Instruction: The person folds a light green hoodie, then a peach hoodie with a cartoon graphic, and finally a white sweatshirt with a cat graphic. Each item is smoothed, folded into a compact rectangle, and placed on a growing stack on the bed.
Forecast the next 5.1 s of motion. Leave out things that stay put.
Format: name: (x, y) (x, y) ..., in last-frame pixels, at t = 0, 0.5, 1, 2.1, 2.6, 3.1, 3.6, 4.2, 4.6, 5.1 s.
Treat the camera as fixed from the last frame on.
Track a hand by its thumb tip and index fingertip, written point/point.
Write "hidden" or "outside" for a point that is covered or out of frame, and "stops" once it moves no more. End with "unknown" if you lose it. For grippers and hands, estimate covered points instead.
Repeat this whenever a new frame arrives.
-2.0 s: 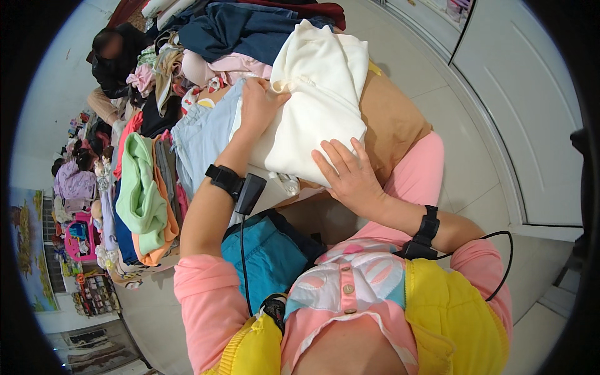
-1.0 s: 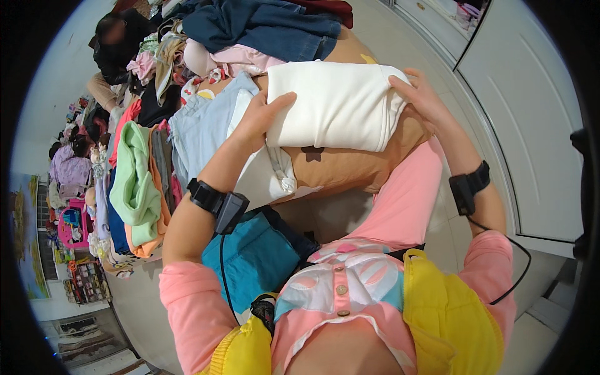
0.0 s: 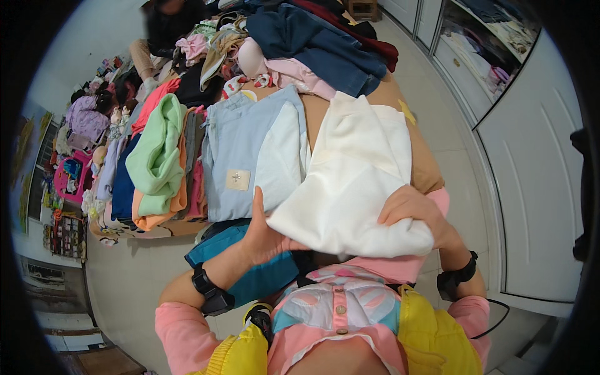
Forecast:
white sweatpants: (356, 183) (350, 183) (362, 161) (314, 137) (308, 134) (318, 130) (316, 131) (314, 136) (309, 138) (314, 143)
left hand: (265, 187)/(308, 198) (318, 250)/(322, 222) (304, 232)/(305, 188) (210, 192)/(258, 172) (221, 186)/(213, 174) (301, 174)/(292, 154) (304, 182)/(300, 165) (250, 209)/(223, 196) (240, 202)/(237, 201) (224, 185)/(192, 162)
right hand: (395, 239)/(391, 224) (378, 131)/(383, 107) (416, 107)/(407, 79) (306, 214)/(283, 212) (361, 124)/(358, 110) (376, 90)/(380, 84) (370, 54)/(368, 60) (403, 104)/(401, 106) (377, 80)/(378, 81) (410, 91)/(415, 88)

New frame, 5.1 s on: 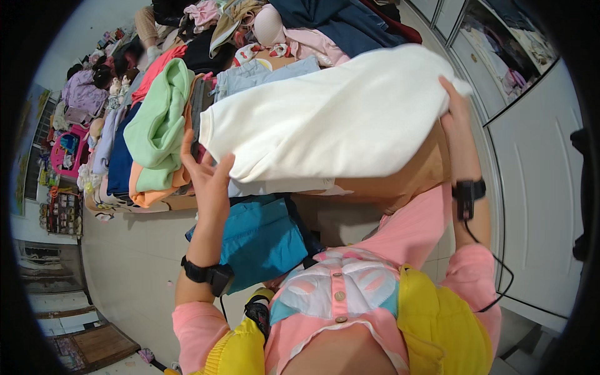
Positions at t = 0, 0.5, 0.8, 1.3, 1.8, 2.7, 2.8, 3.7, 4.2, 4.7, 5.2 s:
white sweatpants: (333, 120) (340, 137) (341, 137) (329, 138) (332, 150) (338, 137) (338, 137) (342, 135) (339, 134) (342, 126) (349, 130)
left hand: (234, 158)/(198, 132) (289, 117)/(287, 110) (290, 111)/(288, 110) (319, 233)/(317, 226) (292, 126)/(283, 109) (286, 132)/(286, 113) (286, 132)/(291, 114) (308, 191)/(300, 169) (290, 182)/(288, 171) (275, 142)/(273, 142) (303, 137)/(304, 133)
right hand: (434, 80)/(438, 78) (450, 131)/(459, 130) (438, 131)/(450, 117) (355, 116)/(354, 103) (300, 112)/(301, 108) (499, 120)/(497, 122) (508, 168)/(507, 171) (423, 100)/(402, 79) (447, 81)/(446, 73) (424, 69)/(427, 66) (416, 139)/(424, 129)

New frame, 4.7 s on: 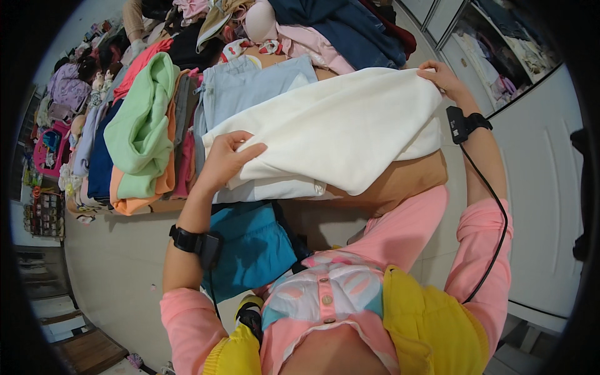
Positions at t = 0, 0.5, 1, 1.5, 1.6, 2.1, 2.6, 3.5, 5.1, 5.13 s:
white sweatpants: (333, 129) (341, 134) (338, 139) (347, 121) (342, 129) (337, 130) (341, 136) (330, 135) (370, 128) (370, 128)
left hand: (264, 146)/(260, 145) (294, 141)/(293, 136) (306, 176)/(315, 153) (287, 151)/(289, 123) (286, 151)/(289, 130) (280, 167)/(278, 142) (266, 173)/(262, 173) (262, 145)/(249, 139) (312, 96)/(307, 91) (312, 95)/(307, 91)
right hand: (417, 73)/(420, 71) (408, 145)/(415, 135) (417, 90)/(407, 88) (435, 47)/(427, 45) (424, 66)/(416, 66) (424, 88)/(411, 89) (361, 174)/(355, 160) (419, 91)/(431, 91) (370, 145)/(361, 142) (370, 146)/(362, 144)

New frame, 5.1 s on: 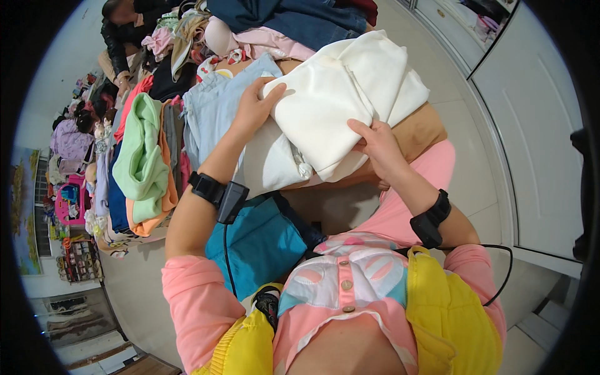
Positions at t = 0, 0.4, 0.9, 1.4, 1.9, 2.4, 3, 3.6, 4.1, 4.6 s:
white sweatpants: (345, 101) (339, 103) (345, 105) (345, 98) (357, 86) (337, 97) (344, 99) (337, 93) (341, 91) (344, 89)
left hand: (280, 88)/(277, 85) (277, 100)/(275, 93) (282, 89)/(273, 92) (276, 95)/(261, 93) (252, 87)/(271, 93) (285, 100)/(284, 98) (323, 107)/(295, 75) (362, 143)/(365, 107) (356, 121)/(355, 97) (356, 111)/(352, 93)
right hand: (348, 119)/(344, 119) (333, 83)/(346, 66) (349, 76)/(359, 67) (291, 158)/(295, 106) (315, 96)/(309, 79) (356, 74)/(346, 65) (381, 81)/(383, 70) (393, 140)/(385, 108) (395, 140)/(402, 123) (355, 145)/(355, 123)

